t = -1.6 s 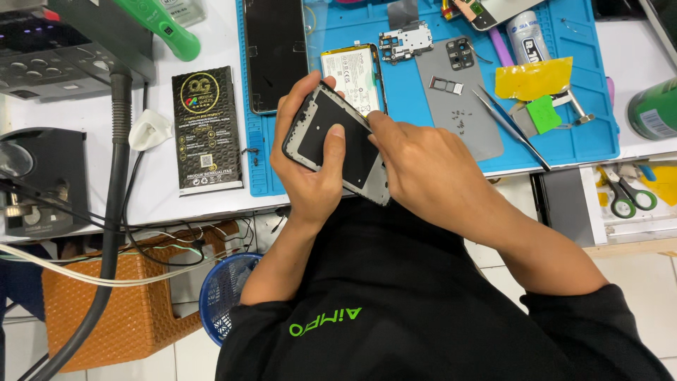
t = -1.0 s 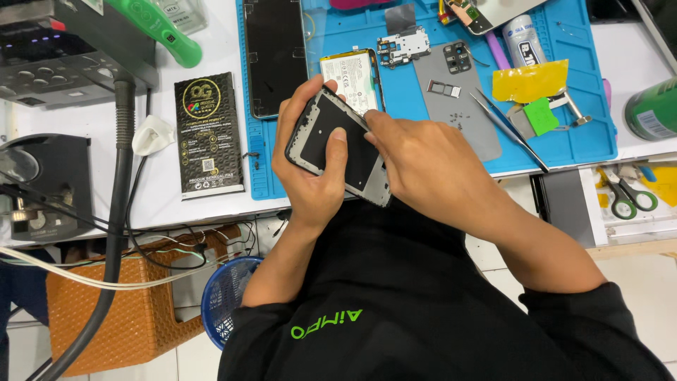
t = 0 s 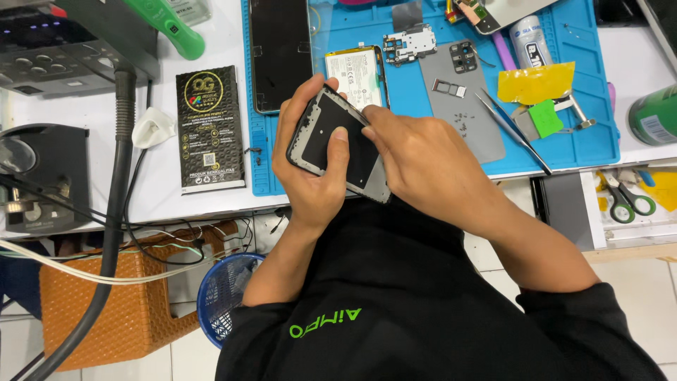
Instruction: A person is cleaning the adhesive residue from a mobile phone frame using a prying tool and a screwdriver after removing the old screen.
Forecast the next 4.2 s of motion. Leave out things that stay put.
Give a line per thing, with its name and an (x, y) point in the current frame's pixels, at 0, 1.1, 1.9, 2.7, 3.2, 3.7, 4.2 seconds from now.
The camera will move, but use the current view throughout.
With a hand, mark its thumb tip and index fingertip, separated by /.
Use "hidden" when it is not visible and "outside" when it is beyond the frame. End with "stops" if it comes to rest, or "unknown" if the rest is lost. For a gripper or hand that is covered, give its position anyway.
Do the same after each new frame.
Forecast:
phone frame with black center: (341, 146) (335, 146) (330, 144) (334, 147) (353, 172) (356, 178) (360, 184)
red-capped screwdriver: hidden hidden hidden (377, 99) (392, 130) (413, 136) (406, 138)
left hand: (341, 132)/(319, 89) (335, 132)/(317, 86) (329, 129)/(306, 85) (322, 127)/(299, 80) (343, 143)/(326, 88) (349, 154)/(335, 96) (359, 160)/(346, 106)
right hand: (371, 142)/(372, 129) (354, 127)/(355, 113) (365, 137)/(372, 130) (378, 110)/(360, 100) (368, 117)/(380, 149) (374, 119)/(374, 146) (365, 121)/(380, 154)

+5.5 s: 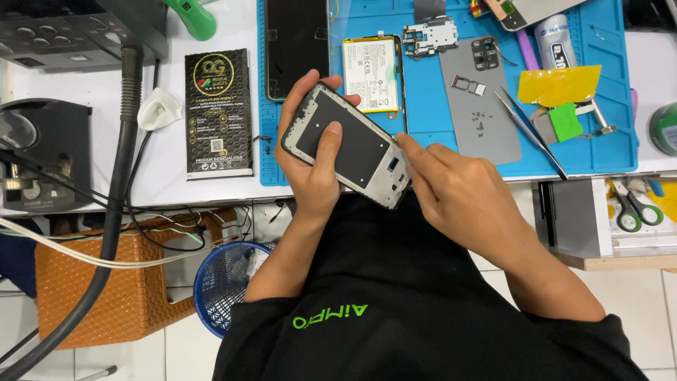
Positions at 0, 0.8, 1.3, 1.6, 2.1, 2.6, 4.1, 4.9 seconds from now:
right hand: (414, 176)/(400, 140) (402, 164)/(395, 147) (406, 165)/(401, 151) (391, 160)/(391, 143) (387, 153)/(393, 146) (385, 151)/(396, 150) (379, 147)/(393, 148) (363, 137)/(359, 108)

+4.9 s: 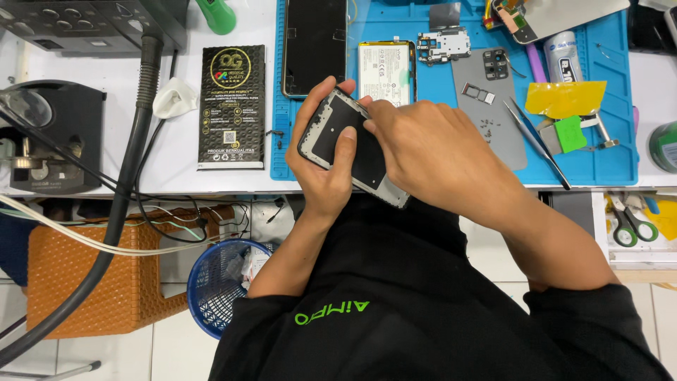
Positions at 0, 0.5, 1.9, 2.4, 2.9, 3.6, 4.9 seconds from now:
phone frame with black center: (355, 147) (355, 146) (387, 185) (389, 188) (389, 191) (392, 192) (383, 186)
red-capped screwdriver: hidden hidden (425, 135) (428, 147) (431, 149) (435, 151) (450, 157)
left hand: (351, 134)/(333, 90) (351, 131)/(334, 87) (371, 156)/(379, 103) (376, 164)/(387, 110) (382, 164)/(393, 112) (386, 168)/(399, 117) (370, 161)/(379, 105)
right hand: (377, 136)/(374, 109) (385, 138)/(408, 146) (398, 118)/(406, 156) (403, 127)/(407, 154) (406, 133)/(411, 159) (412, 135)/(416, 160) (409, 145)/(405, 149)

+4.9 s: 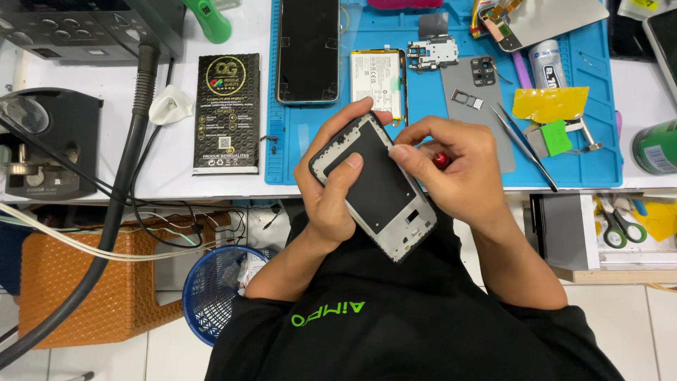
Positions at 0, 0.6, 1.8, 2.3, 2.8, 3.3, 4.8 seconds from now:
phone frame with black center: (373, 187) (374, 188) (371, 188) (365, 182) (378, 191) (386, 208) (381, 229)
red-capped screwdriver: (438, 160) (427, 167) (425, 164) (448, 162) (429, 164) (441, 152) (466, 168)
left hand: (360, 163)/(369, 110) (362, 167)/(373, 116) (359, 166)/(369, 113) (343, 151)/(352, 99) (365, 158)/(378, 108) (381, 169)/(408, 115) (384, 191)/(420, 128)
right hand: (398, 148)/(395, 153) (398, 150)/(397, 163) (397, 150)/(393, 162) (411, 143)/(399, 131) (405, 138)/(403, 165) (413, 128)/(412, 156) (417, 159)/(419, 170)

